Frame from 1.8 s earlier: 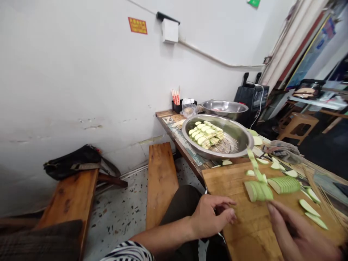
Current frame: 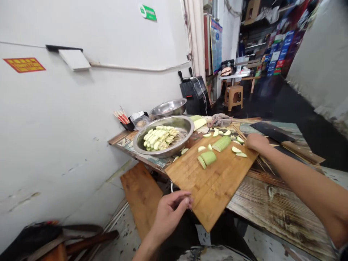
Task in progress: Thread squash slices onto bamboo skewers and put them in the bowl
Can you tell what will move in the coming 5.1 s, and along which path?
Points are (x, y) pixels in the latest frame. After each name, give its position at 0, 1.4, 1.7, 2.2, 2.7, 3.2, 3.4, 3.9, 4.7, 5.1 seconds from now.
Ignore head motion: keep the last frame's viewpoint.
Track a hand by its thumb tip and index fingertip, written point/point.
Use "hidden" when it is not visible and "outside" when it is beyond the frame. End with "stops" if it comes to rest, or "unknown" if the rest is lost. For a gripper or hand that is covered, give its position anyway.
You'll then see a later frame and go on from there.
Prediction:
bamboo skewer: (241, 135) (209, 175) (204, 186) (204, 187) (204, 190) stops
half-moon squash slice: hidden (192, 159) (186, 163) (189, 162) stops
left hand: (188, 198)/(191, 195) (189, 158)/(192, 156) (185, 160)/(186, 161) (185, 159)/(189, 159) (187, 159)/(189, 159) stops
right hand: (243, 140)/(246, 138) (218, 199)/(214, 188) (214, 208)/(210, 193) (222, 217)/(215, 202) (222, 219)/(216, 202) (223, 220)/(216, 205) (223, 220)/(215, 203) (213, 209)/(212, 197) (212, 213)/(209, 202) (213, 212)/(210, 201)

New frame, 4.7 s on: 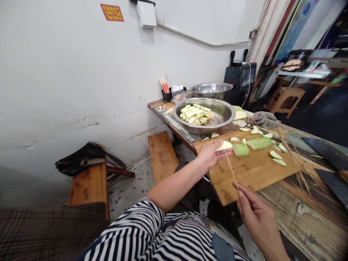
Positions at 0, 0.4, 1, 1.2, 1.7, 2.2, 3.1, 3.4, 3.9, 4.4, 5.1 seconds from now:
bamboo skewer: (233, 175) (234, 176) (233, 175) (231, 175) (231, 177) (235, 176) (237, 178) (241, 177) (245, 174) (256, 177) (238, 180)
half-moon squash slice: (225, 146) (226, 147) (226, 148) (226, 147) (225, 146) (229, 148) (232, 154) (238, 163) (244, 161) (256, 168) (237, 171)
left hand: (223, 141)/(225, 142) (224, 142)/(226, 144) (225, 145)/(225, 145) (224, 143)/(225, 144) (223, 141)/(226, 143) (227, 142)/(229, 144) (230, 147)/(232, 150) (237, 155)/(239, 159) (242, 152)/(243, 156) (244, 159)/(243, 148) (222, 138)/(233, 141)
right hand: (237, 194)/(232, 186) (238, 193)/(233, 185) (236, 188)/(229, 184) (233, 185)/(226, 182) (232, 181)/(224, 180) (235, 180)/(228, 178) (235, 173)/(228, 175) (237, 167)/(230, 170) (244, 176)/(237, 175) (258, 182)/(247, 181) (239, 188)/(230, 187)

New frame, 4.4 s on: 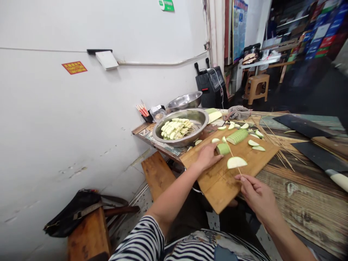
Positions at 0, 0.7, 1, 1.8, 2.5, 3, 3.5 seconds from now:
bamboo skewer: (239, 171) (223, 181) (221, 181) (220, 182) (223, 181) stops
half-moon squash slice: (237, 162) (220, 172) (218, 172) (216, 172) (218, 171) (220, 171) (219, 168)
half-moon squash slice: hidden (205, 146) (204, 147) (204, 149) (207, 149) (210, 151) (212, 152)
left hand: (226, 157)/(222, 146) (201, 144)/(210, 143) (199, 144)/(209, 144) (202, 145)/(204, 147) (205, 146)/(206, 146) (208, 148)/(209, 148) (211, 149)/(212, 149)
right hand: (240, 177)/(234, 178) (224, 189)/(221, 190) (222, 189)/(221, 190) (220, 190)/(220, 190) (223, 188)/(221, 189) (223, 187)/(221, 187) (222, 184)/(220, 185)

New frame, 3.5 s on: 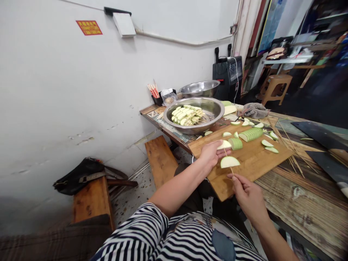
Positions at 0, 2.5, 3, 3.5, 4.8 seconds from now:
bamboo skewer: (232, 172) hidden hidden hidden (259, 167)
half-moon squash slice: (230, 162) hidden hidden hidden (264, 174)
half-moon squash slice: (224, 145) hidden hidden hidden (258, 160)

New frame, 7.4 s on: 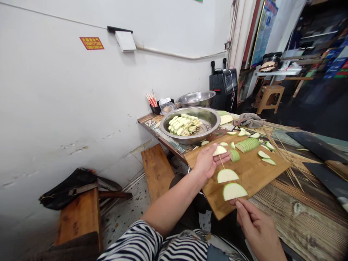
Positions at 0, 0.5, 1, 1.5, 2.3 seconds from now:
bamboo skewer: (230, 182) (229, 182) (231, 182) (241, 178) (238, 181)
half-moon squash slice: (235, 191) (234, 190) (236, 190) (246, 188) (241, 189)
half-moon squash slice: (227, 175) (227, 175) (230, 175) (240, 172) (236, 174)
half-moon squash slice: (220, 151) (222, 155) (226, 157) (236, 160) (232, 160)
left hand: (216, 144)/(221, 147) (219, 148)/(224, 150) (223, 151)/(229, 154) (217, 148)/(229, 153) (231, 159)/(240, 159)
right hand: (235, 204)/(230, 205) (235, 203)/(228, 204) (237, 203)/(231, 202) (248, 202)/(242, 196) (244, 202)/(241, 195)

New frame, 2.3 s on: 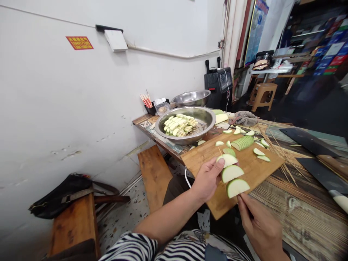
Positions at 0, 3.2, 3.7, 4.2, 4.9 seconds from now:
bamboo skewer: (234, 180) hidden hidden hidden (234, 195)
half-moon squash slice: (238, 188) hidden hidden hidden (240, 206)
half-moon squash slice: (232, 173) hidden hidden hidden (232, 187)
half-moon squash slice: hidden hidden hidden (230, 156) (216, 159)
left hand: (226, 159)/(235, 159) outside (224, 153)/(224, 147) (230, 161)/(232, 152) (213, 155)/(219, 148)

